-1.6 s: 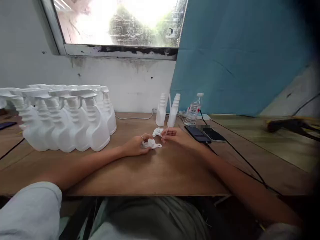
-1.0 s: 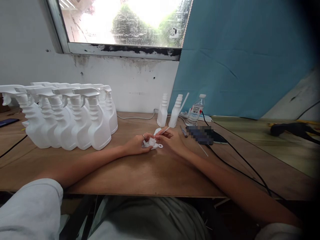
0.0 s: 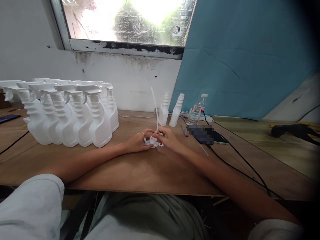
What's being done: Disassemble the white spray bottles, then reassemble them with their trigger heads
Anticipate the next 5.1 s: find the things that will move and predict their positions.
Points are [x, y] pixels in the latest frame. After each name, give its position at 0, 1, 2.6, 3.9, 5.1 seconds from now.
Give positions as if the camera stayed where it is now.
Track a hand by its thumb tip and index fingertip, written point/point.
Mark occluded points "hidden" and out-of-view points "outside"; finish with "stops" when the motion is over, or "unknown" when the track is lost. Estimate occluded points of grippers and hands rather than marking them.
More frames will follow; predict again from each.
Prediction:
white plastic spray bottle body: [163, 111] [163, 111] [165, 108] [162, 117] [150, 125]
white trigger spray head: [152, 141] [153, 141] [301, 27] [199, 64] [153, 91]
thin white dip tube: [156, 110] [153, 109] [222, 66] [187, 87] hidden
left hand: [153, 146]/[154, 132] [153, 146]/[155, 138] [176, 114]/[162, 102] [160, 119]/[166, 109] [148, 118]/[153, 102]

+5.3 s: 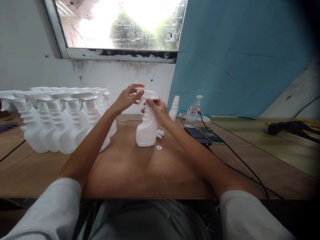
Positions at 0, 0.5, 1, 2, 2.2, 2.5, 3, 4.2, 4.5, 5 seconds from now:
white plastic spray bottle body: [147, 129] [146, 130] [146, 130] [145, 131] [145, 131] [146, 131] hidden [120, 123] [115, 122] [115, 122]
white trigger spray head: [149, 95] [148, 96] [148, 97] [147, 97] [147, 97] [149, 97] hidden [117, 95] [112, 94] [111, 93]
left hand: [143, 93]/[144, 88] [142, 95]/[144, 92] [143, 94]/[145, 93] [143, 95]/[145, 93] [143, 95]/[145, 94] [144, 96]/[145, 94] [167, 123]/[164, 125] [137, 140]/[135, 139] [134, 136]/[132, 137] [134, 137]/[132, 136]

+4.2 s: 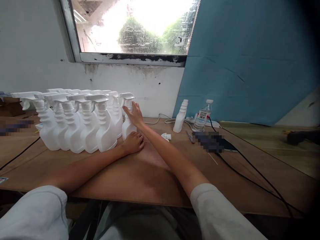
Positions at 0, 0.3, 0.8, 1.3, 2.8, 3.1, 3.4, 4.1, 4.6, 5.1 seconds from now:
white trigger spray head: [166, 137] [166, 137] [166, 137] [166, 138] [159, 148] stops
thin white dip tube: [213, 158] [213, 158] [213, 158] [213, 158] [184, 148] [177, 146] [186, 141] hidden hidden hidden
small white ring washer: [169, 152] [169, 152] [169, 152] [169, 152] [169, 152] [169, 152] [169, 152] [162, 147] hidden hidden
left hand: [144, 142]/[142, 142] [141, 139]/[138, 139] [141, 139]/[139, 139] [165, 142]/[165, 133] [158, 150]/[158, 143] [157, 151]/[158, 143] [159, 151]/[161, 145] [158, 152]/[160, 145] [159, 152]/[160, 149] [159, 153]/[161, 149]
right hand: [123, 107]/[127, 106] [120, 109]/[124, 105] [156, 130]/[155, 122] [197, 128]/[194, 126] [190, 139]/[191, 142] [173, 146]/[171, 146] [168, 150]/[168, 150] [165, 151]/[161, 148] stops

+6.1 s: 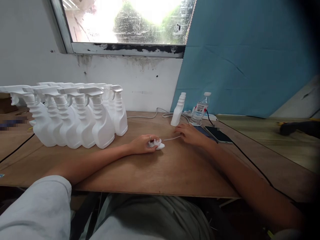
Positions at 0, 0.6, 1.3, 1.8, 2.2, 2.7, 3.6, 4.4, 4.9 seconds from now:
white plastic spray bottle body: [178, 111] [178, 111] [178, 111] [178, 111] [178, 111] [178, 111] [178, 111] [177, 110] [167, 120]
white trigger spray head: [157, 144] [158, 144] [158, 144] [158, 144] [158, 144] [158, 144] [155, 139] [220, 104] [296, 61]
thin white dip tube: [171, 139] [170, 133] [171, 123] [190, 114] [191, 117] [184, 114] [153, 106] [245, 79] [212, 80]
left hand: [156, 147]/[158, 141] [158, 148]/[157, 143] [158, 149]/[156, 143] [158, 148]/[161, 140] [158, 148]/[162, 140] [158, 148]/[162, 139] [157, 139]/[154, 131] [179, 121]/[170, 115] [165, 132]/[162, 126]
right hand: [182, 134]/[174, 134] [180, 136]/[176, 135] [170, 136]/[171, 136] [164, 135]/[165, 134] [162, 136]/[162, 138] [161, 136]/[160, 137] [162, 142]/[159, 129] [213, 111]/[219, 101] [289, 73]/[267, 73]

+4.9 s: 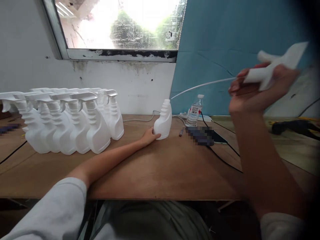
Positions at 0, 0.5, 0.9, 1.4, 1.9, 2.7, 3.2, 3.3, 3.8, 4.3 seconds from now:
white plastic spray bottle body: [163, 123] [157, 129] [161, 130] [160, 131] [154, 129] stops
white trigger spray head: [275, 67] [239, 65] [212, 64] [162, 96] [156, 95] [156, 96] [158, 96] [157, 96] [156, 96] [154, 97]
thin white dip tube: [202, 85] [192, 89] [183, 94] hidden hidden hidden hidden hidden hidden hidden
left hand: [161, 135]/[159, 130] [154, 143]/[154, 135] [155, 145]/[155, 134] [154, 145]/[155, 136] [150, 142]/[151, 134] [151, 143]/[150, 133] [151, 144]/[150, 133] [150, 141]/[149, 129] [156, 93]/[156, 93] [154, 95]/[155, 94]

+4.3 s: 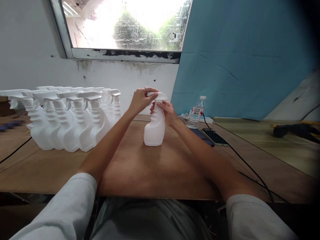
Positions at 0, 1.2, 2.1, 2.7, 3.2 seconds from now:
white plastic spray bottle body: [155, 129] [163, 128] [170, 125] [143, 124] [135, 124]
white trigger spray head: [158, 97] [167, 97] [175, 96] [145, 94] [135, 94]
left hand: [158, 95]/[159, 94] [158, 151]/[155, 137] [164, 159]/[164, 147] [186, 203]/[193, 188] [183, 202]/[181, 193]
right hand: [157, 103]/[156, 104] [157, 104]/[162, 106] [165, 103]/[170, 105] [136, 102]/[142, 102] [129, 108]/[135, 106]

